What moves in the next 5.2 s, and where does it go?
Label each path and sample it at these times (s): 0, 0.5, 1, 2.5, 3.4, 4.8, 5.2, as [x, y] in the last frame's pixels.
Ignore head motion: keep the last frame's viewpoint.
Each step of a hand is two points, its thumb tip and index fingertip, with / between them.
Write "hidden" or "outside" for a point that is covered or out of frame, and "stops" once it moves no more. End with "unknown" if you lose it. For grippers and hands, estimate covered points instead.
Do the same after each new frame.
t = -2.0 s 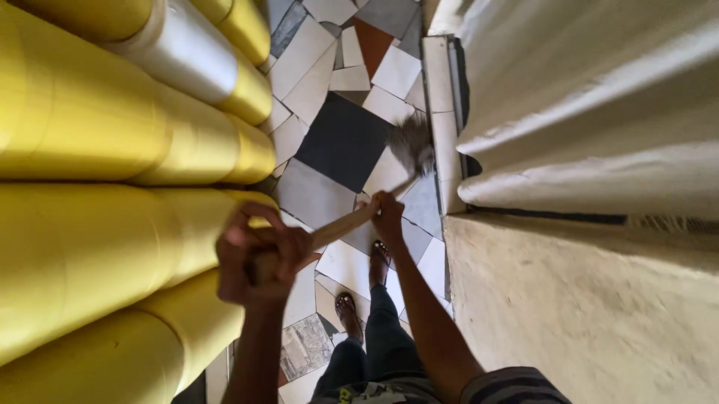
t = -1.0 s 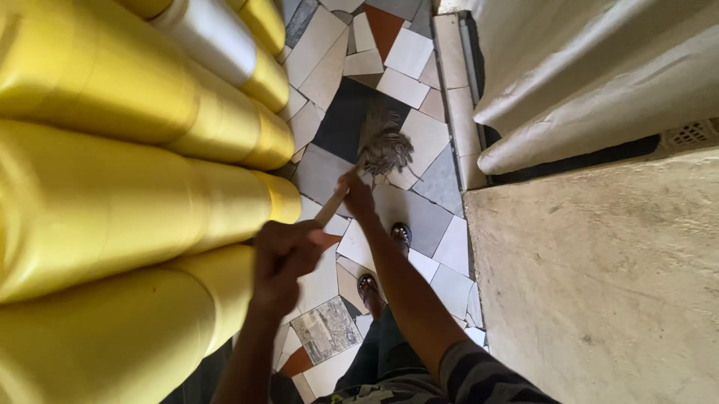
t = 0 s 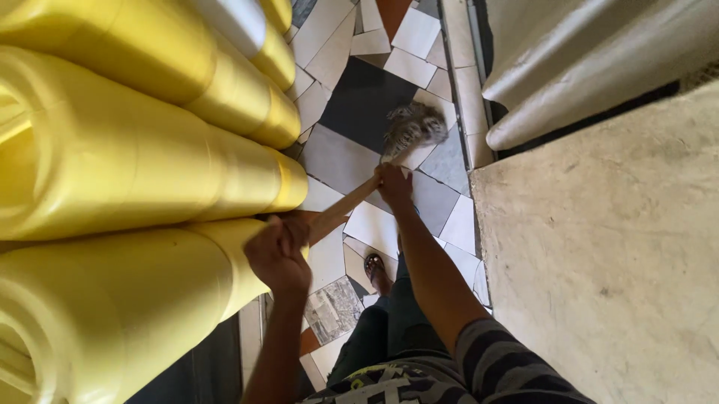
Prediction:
string mop with wooden handle: [368, 187] [410, 262] [409, 226] [396, 253] [318, 345] [306, 367] [306, 340]
left hand: [270, 219]/[278, 251] [340, 215]/[328, 247] [382, 284]/[367, 319] [424, 395]/outside outside outside outside
right hand: [376, 185]/[376, 173] [410, 258]/[415, 256] [403, 203]/[408, 198] [374, 229]/[384, 212] [346, 296]/[346, 291] [333, 323]/[334, 317] [318, 307]/[318, 274]

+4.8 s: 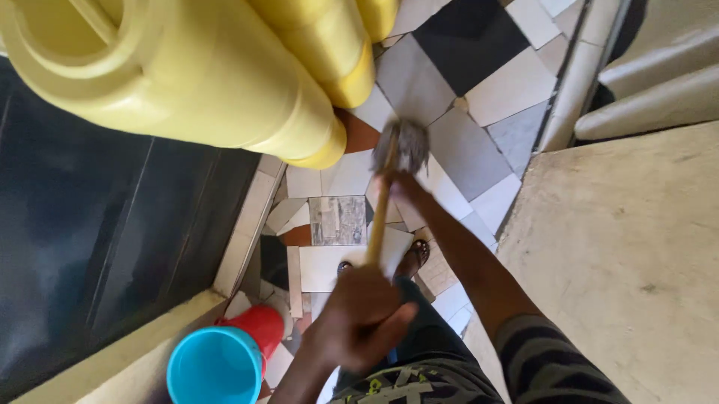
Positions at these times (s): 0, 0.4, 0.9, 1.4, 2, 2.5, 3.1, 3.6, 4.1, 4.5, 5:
string mop with wooden handle: [383, 196] [383, 178] [373, 186] [379, 215] [404, 174] [318, 200] [179, 270] [349, 290] [225, 326] [220, 357] [374, 329]
left hand: [409, 308]/[371, 324] [410, 283]/[387, 292] [440, 274]/[428, 282] [388, 220]/[386, 243] [394, 264]/[391, 256] [152, 215]/[156, 255] outside [213, 305]/[223, 324] outside outside outside
right hand: [379, 193]/[382, 190] [369, 174]/[384, 146] [356, 181]/[358, 171] [344, 261]/[341, 249] [394, 166]/[400, 158] [329, 192]/[340, 178] [224, 248]/[228, 238] [370, 261]/[375, 258] [261, 263]/[265, 258] [242, 303]/[246, 286] [374, 260]/[381, 258]

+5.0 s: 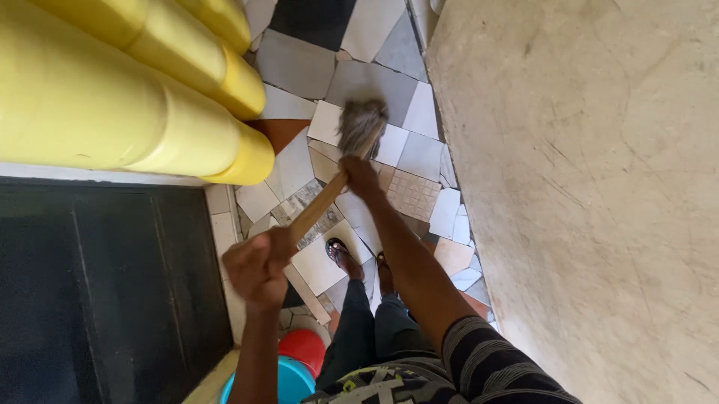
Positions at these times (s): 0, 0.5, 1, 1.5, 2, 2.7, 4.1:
string mop with wooden handle: [335, 187] [388, 228] [389, 243] [370, 188] [386, 271] [388, 115] [338, 234]
left hand: [255, 250]/[263, 257] [280, 188]/[302, 211] [347, 235]/[337, 263] [335, 244]/[340, 255] [282, 221]/[281, 235] [423, 197]/[394, 206] [220, 235]/[236, 244]
right hand: [337, 177]/[341, 172] [392, 225]/[394, 219] [386, 229]/[393, 228] [358, 172]/[371, 162] [388, 273]/[394, 269] [379, 117]/[395, 103] [354, 239]/[355, 228]

